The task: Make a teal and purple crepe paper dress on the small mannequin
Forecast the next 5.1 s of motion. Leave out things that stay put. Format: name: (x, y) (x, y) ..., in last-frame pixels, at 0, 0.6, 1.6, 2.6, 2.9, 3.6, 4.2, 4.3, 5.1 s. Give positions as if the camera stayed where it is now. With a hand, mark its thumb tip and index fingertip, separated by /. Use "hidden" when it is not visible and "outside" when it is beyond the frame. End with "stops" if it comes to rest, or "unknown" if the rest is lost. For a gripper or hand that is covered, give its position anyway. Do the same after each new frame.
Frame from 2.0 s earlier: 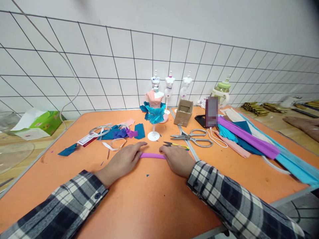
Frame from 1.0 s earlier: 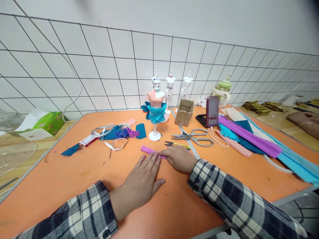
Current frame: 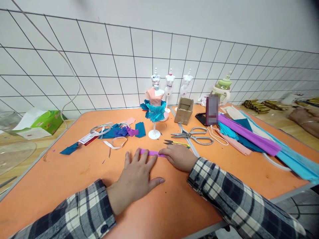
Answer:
left hand: (163, 178)/(158, 156) (147, 150)/(146, 148) (156, 169)/(152, 151) (154, 164)/(155, 153) (154, 165)/(157, 154) (150, 162)/(155, 156) (156, 166)/(157, 159) (156, 166)/(157, 160) (159, 169)/(158, 161)
right hand: (164, 154)/(160, 153) (165, 155)/(165, 156) (172, 153)/(172, 152) (174, 152)/(175, 152) (170, 153)/(173, 149) (173, 155)/(171, 149) (178, 153)/(179, 154) (181, 151)/(181, 153) (177, 148)/(169, 146)

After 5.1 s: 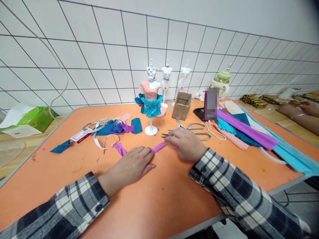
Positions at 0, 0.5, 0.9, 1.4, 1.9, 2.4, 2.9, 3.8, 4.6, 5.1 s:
narrow purple crepe paper strip: (155, 149) (156, 151) (153, 153) (155, 152) (153, 152) (150, 148) (148, 150) (150, 161) (129, 154) (128, 154)
left hand: (156, 166)/(155, 158) (154, 165)/(154, 157) (151, 164)/(148, 160) (152, 164)/(153, 157) (157, 167)/(157, 156) (153, 159)/(151, 152) (153, 163)/(151, 155) (146, 161)/(149, 164) (162, 180)/(162, 159) (162, 179)/(161, 156)
right hand: (174, 144)/(166, 142) (185, 140)/(180, 142) (181, 149)/(179, 149) (178, 149)/(182, 149) (179, 148)/(184, 148) (164, 156)/(153, 145) (165, 157)/(157, 148) (166, 152)/(162, 150) (170, 155)/(169, 155) (169, 152)/(172, 153)

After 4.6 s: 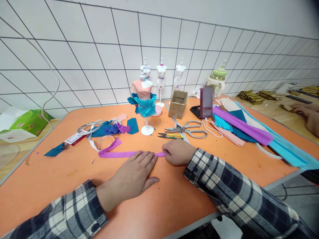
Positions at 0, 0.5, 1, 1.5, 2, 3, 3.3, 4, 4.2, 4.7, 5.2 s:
narrow purple crepe paper strip: (125, 155) (123, 155) (118, 157) (118, 157) (118, 155) (146, 152) (149, 148) (166, 138) (170, 133) (173, 137) (169, 144)
left hand: (158, 180)/(159, 158) (158, 179)/(157, 156) (155, 169)/(154, 151) (155, 168)/(154, 152) (150, 161)/(152, 148) (147, 153)/(147, 152) (144, 151)/(144, 154) (146, 154)/(139, 162) (142, 149)/(139, 159) (147, 158)/(147, 164) (145, 153)/(145, 159)
right hand: (166, 154)/(165, 154) (165, 151)/(168, 152) (165, 158)/(153, 147) (176, 155)/(167, 145) (162, 149)/(164, 151) (171, 140)/(168, 142) (177, 136)/(176, 138) (197, 120)/(197, 121) (202, 118)/(201, 120) (152, 156)/(146, 147) (159, 147)/(160, 149)

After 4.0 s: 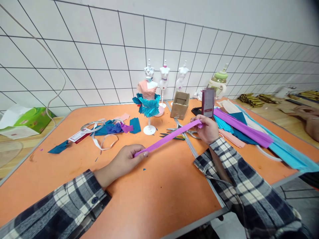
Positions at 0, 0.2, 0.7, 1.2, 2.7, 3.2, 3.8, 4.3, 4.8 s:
narrow purple crepe paper strip: (168, 137) (173, 133) (176, 137) (171, 144) (178, 138) (181, 134) (135, 122) (157, 135) (159, 135)
small mannequin in peach and teal paper dress: (149, 105) (149, 105) (149, 105) (149, 105) (149, 105) (147, 106) (137, 108) (146, 110) (144, 112)
left hand: (149, 153)/(142, 161) (145, 148)/(142, 158) (149, 157)/(149, 163) (148, 152)/(147, 158) (150, 156)/(151, 158) (151, 122)/(148, 118) (144, 132)/(145, 135) (147, 134)/(149, 133) (125, 119)/(132, 110)
right hand: (199, 121)/(199, 122) (204, 119)/(203, 121) (155, 155)/(149, 146) (162, 146)/(162, 149) (153, 157)/(152, 153) (155, 147)/(155, 148) (136, 123)/(138, 118) (147, 117)/(155, 99) (144, 120)/(148, 115)

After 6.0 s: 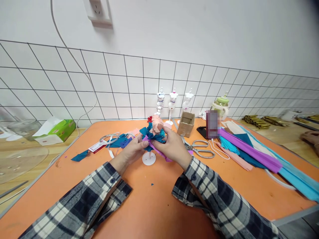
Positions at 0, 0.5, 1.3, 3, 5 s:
narrow purple crepe paper strip: (160, 153) (161, 156) (157, 142) (156, 145) (147, 148)
small mannequin in peach and teal paper dress: (155, 136) (152, 134) (145, 137) hidden (123, 150)
left hand: (149, 141)/(155, 133) (149, 138)/(153, 133) (139, 135)/(146, 135) unknown
right hand: (150, 142)/(154, 135) (150, 142)/(154, 128) (152, 143)/(153, 143) (152, 148)/(153, 143) (150, 148)/(152, 146)

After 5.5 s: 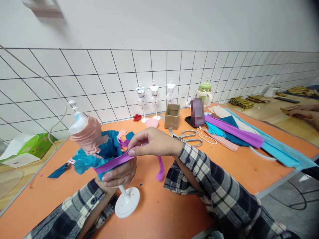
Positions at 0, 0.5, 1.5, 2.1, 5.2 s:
narrow purple crepe paper strip: (128, 156) (130, 154) (134, 147) (133, 151) (140, 134)
small mannequin in peach and teal paper dress: hidden hidden (123, 146) (110, 146) (127, 134)
right hand: (127, 157)/(128, 156) (131, 152)/(131, 157) (133, 138)/(133, 139) (126, 160)/(129, 154) (135, 134)/(134, 137)

